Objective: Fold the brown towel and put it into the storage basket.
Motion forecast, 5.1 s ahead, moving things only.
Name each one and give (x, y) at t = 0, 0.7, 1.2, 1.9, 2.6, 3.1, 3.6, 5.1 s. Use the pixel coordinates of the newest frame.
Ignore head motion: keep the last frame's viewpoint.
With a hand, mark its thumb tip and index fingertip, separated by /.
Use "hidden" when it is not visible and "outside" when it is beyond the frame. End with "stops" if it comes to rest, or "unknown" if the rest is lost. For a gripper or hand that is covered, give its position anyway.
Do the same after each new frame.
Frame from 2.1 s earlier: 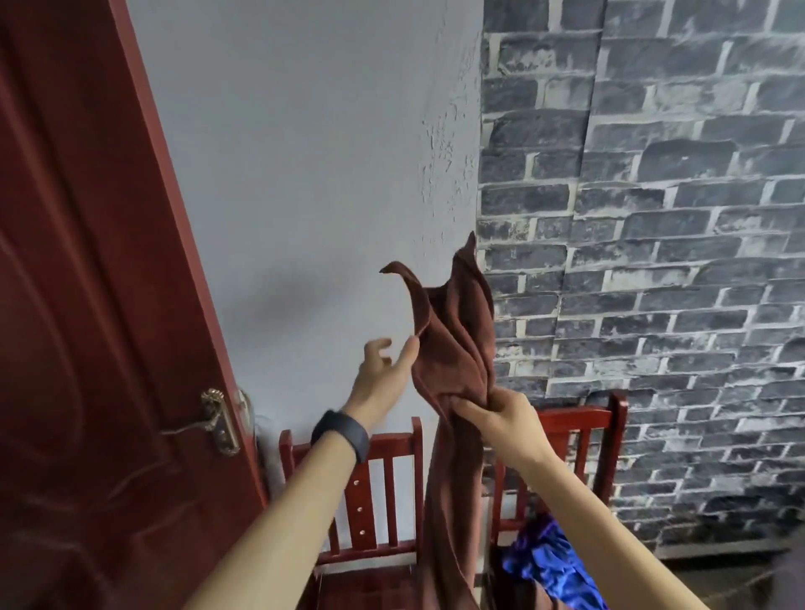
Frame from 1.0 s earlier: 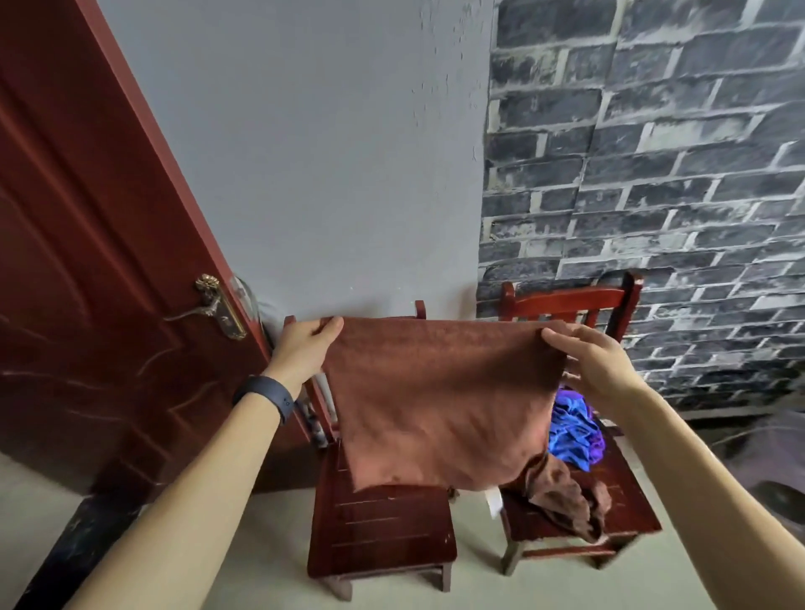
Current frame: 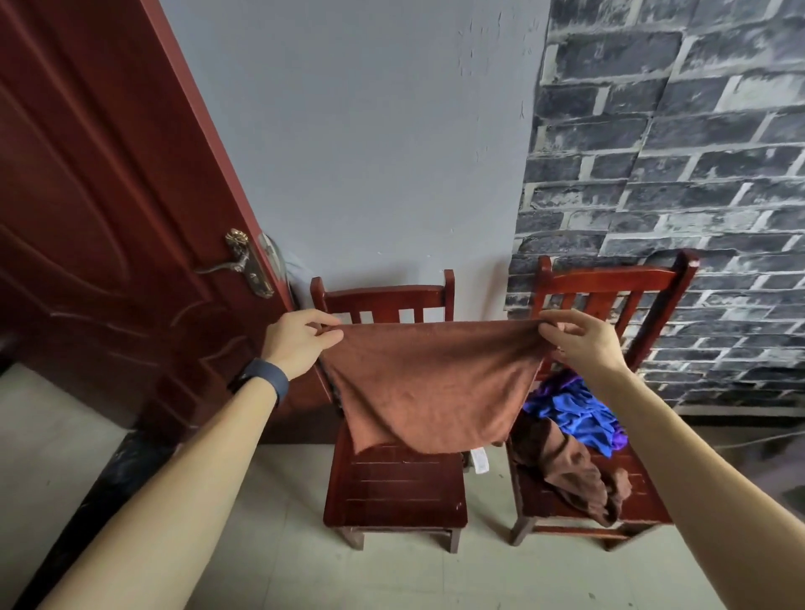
brown towel: (430, 381) (412, 511) (382, 466) (392, 444) (396, 452) (399, 457) (400, 457) (375, 409)
left hand: (342, 332)/(341, 324) (320, 502)/(311, 499) (322, 433)/(315, 438) (346, 439)/(339, 437) (334, 491)/(332, 495) (338, 510)/(338, 516) (340, 516)/(334, 531) (285, 401)/(284, 408)
right hand: (540, 328)/(539, 316) (517, 498)/(515, 491) (456, 426)/(460, 430) (441, 443)/(450, 440) (456, 496)/(463, 499) (464, 509)/(467, 512) (456, 516)/(462, 522) (462, 407)/(462, 408)

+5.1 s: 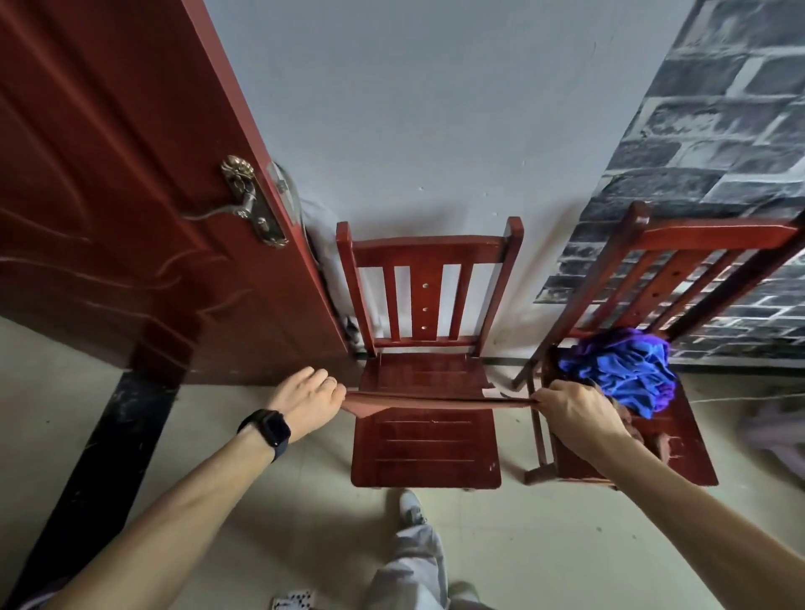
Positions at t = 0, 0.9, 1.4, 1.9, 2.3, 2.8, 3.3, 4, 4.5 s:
brown towel: (434, 401) (424, 357) (423, 451) (424, 435) (424, 432) (424, 436) (424, 432) (431, 416) (429, 414)
left hand: (321, 391)/(321, 399) (337, 360)/(345, 363) (344, 495)/(350, 498) (365, 418)/(363, 420) (368, 400)/(365, 405) (365, 403)/(362, 406) (397, 433)/(390, 411) (422, 398)/(440, 380) (408, 466)/(399, 470)
right hand: (541, 401)/(537, 399) (517, 380)/(513, 375) (513, 505)/(507, 506) (487, 426)/(488, 426) (481, 401)/(481, 404) (481, 404)/(482, 406) (456, 421)/(464, 406) (427, 476)/(451, 456) (460, 469)/(472, 469)

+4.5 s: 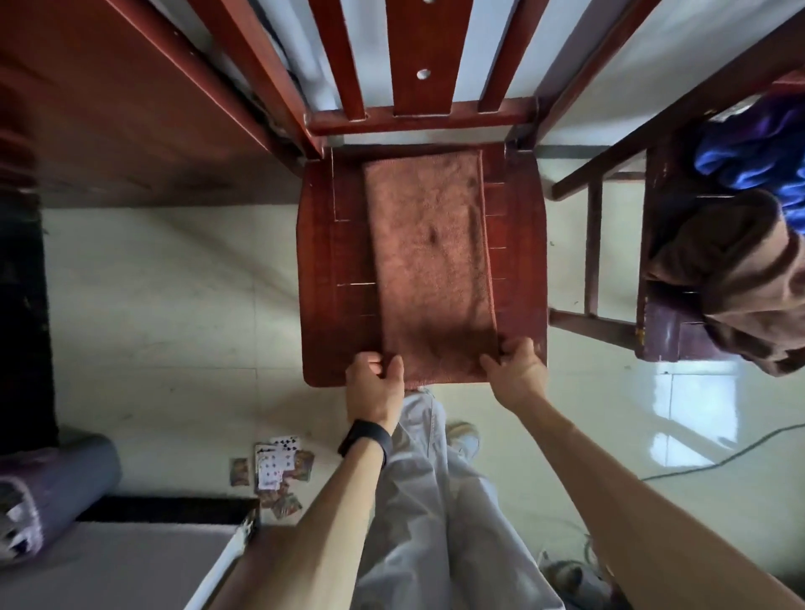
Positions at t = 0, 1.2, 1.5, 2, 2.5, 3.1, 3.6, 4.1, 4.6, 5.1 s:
brown towel: (431, 268) (438, 291) (436, 281) (437, 276) (434, 270) (435, 275) (441, 280) (592, 325) hidden hidden
left hand: (397, 358)/(382, 362) (381, 269)/(372, 278) (381, 225)/(375, 239) (382, 216)/(374, 231) (416, 283)/(410, 243) (399, 267)/(364, 239) (403, 272)/(394, 263) (518, 278)/(514, 242) unknown
right hand: (484, 358)/(502, 352) (504, 283)/(508, 280) (500, 236)/(499, 242) (500, 226)/(498, 239) (454, 270)/(472, 242) (477, 269)/(513, 251) (485, 286)/(494, 279) (684, 366)/(692, 303) unknown

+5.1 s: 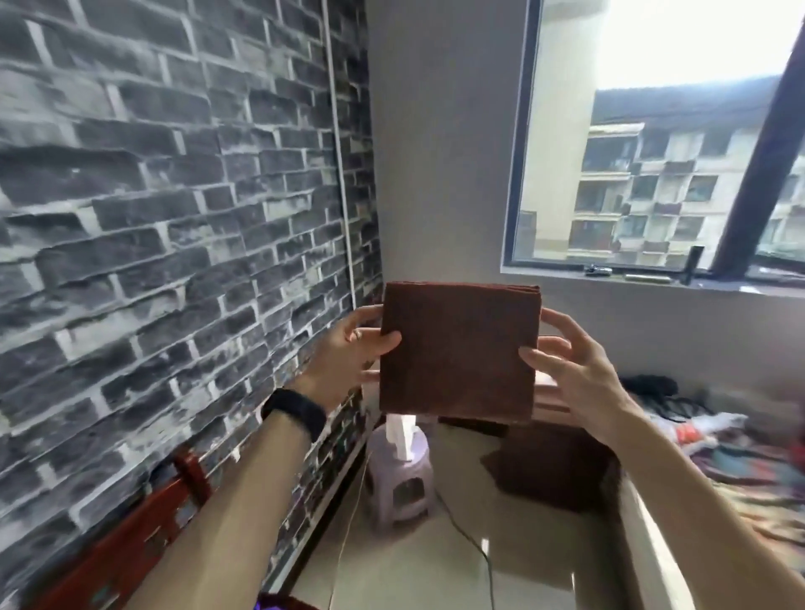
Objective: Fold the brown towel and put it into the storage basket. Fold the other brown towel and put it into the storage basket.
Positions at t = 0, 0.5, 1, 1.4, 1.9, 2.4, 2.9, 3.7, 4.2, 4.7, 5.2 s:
brown towel: (459, 351) (511, 234) (563, 223) (576, 222) (549, 305) (546, 357) (541, 355) (538, 363) (541, 354) (541, 354) hidden
left hand: (398, 340)/(392, 315) (468, 219)/(465, 205) (533, 213)/(530, 204) (551, 215)/(546, 209) (531, 300)/(529, 299) (525, 351)/(524, 355) (528, 348)/(522, 347) (533, 373)/(530, 354) (528, 352)/(522, 349) (487, 354)/(478, 358) (467, 426)/(449, 439)
right hand: (520, 351)/(525, 309) (558, 235)/(566, 201) (598, 223)/(606, 200) (605, 219)/(609, 204) (570, 306)/(570, 299) (564, 359)/(563, 357) (557, 361)/(561, 362) (546, 368)/(548, 363) (554, 363)/(552, 366) (505, 327)/(498, 329) (463, 365)/(457, 372)

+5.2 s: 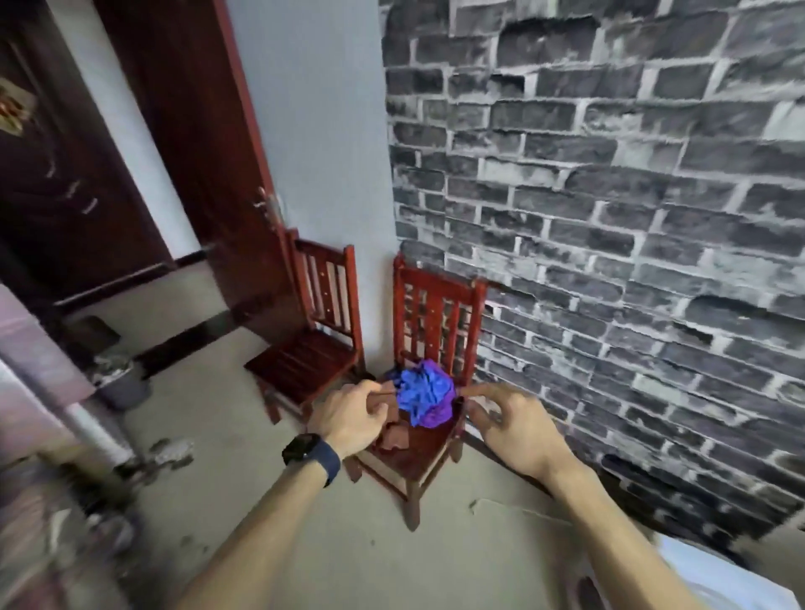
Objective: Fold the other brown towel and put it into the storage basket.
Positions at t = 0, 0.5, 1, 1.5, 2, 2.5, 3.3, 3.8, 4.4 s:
brown towel: (391, 421) (391, 421) (391, 421) (391, 421) (386, 421) (386, 430) (299, 328) (263, 305) (273, 281)
left hand: (386, 401)/(381, 383) (292, 360)/(295, 350) (292, 354)/(295, 351) (307, 368)/(311, 373) (313, 375)/(319, 367) (309, 386)/(315, 383) (297, 290)/(302, 290) (235, 264)/(240, 267) (241, 260)/(247, 262)
right hand: (470, 407)/(458, 397) (360, 351)/(343, 337) (346, 361)/(342, 356) (349, 377)/(351, 375) (357, 397)/(376, 389) (362, 405)/(368, 409) (290, 292)/(312, 286) (260, 273)/(262, 270) (251, 228)/(246, 235)

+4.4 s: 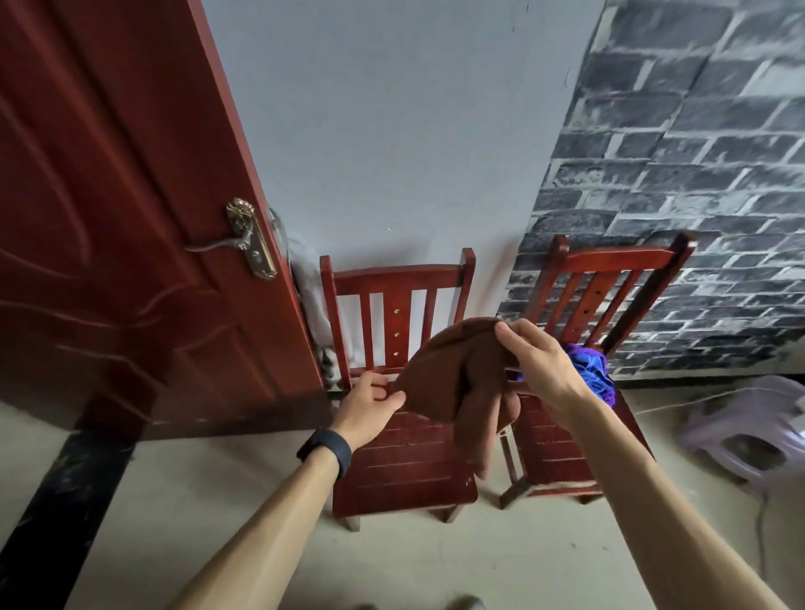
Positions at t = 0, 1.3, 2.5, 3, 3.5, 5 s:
brown towel: (463, 384) (507, 297) (522, 386) (506, 351) (462, 335) (418, 487)
left hand: (405, 388)/(392, 380) (477, 144)/(504, 129) (466, 331)/(461, 335) (448, 272)/(443, 276) (417, 257)/(421, 254) (341, 453)/(336, 438)
right hand: (495, 321)/(496, 344) (532, 249)/(527, 253) (594, 331)/(595, 329) (614, 324)/(605, 331) (580, 311)/(584, 311) (503, 434)/(498, 419)

